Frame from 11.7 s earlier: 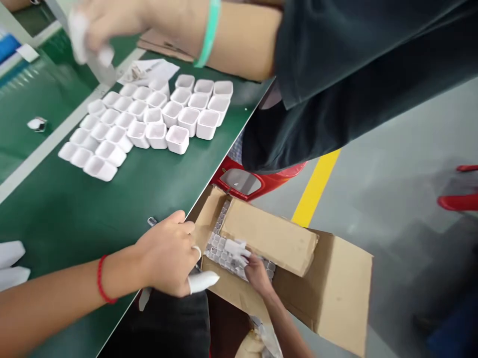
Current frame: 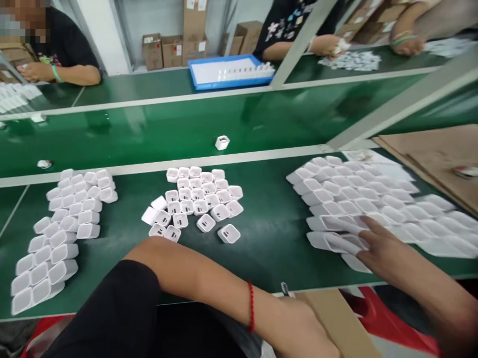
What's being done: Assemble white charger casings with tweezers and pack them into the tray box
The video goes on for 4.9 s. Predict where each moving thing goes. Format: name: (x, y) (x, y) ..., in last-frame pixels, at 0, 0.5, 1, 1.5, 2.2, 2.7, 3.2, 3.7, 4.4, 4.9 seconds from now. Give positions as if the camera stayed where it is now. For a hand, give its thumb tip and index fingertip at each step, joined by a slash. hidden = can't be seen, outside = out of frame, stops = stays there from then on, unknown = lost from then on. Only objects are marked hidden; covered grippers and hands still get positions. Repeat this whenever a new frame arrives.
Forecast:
bunch of white charger casings: (336, 233) (325, 235) stops
black tweezers: hidden hidden hidden (257, 269) (153, 242) (172, 264) (242, 260) (188, 186) (137, 151) (178, 161)
white charger casing: (172, 235) (172, 235) (172, 235) (172, 235) hidden hidden (170, 231) (193, 262) (185, 262) (161, 239)
charger circuit module with white cap: (45, 164) (45, 164) (45, 164) (45, 164) (45, 164) (45, 164) (45, 164) (45, 164) (97, 145) (44, 161)
right hand: (338, 226)/(350, 239) (384, 255)/(408, 239) (339, 250)/(361, 238) (277, 264)/(267, 246) (176, 249)/(160, 233) (172, 261)/(168, 247) (237, 260)/(230, 246) (183, 186)/(171, 179) (139, 156)/(136, 153) (158, 174)/(156, 166)

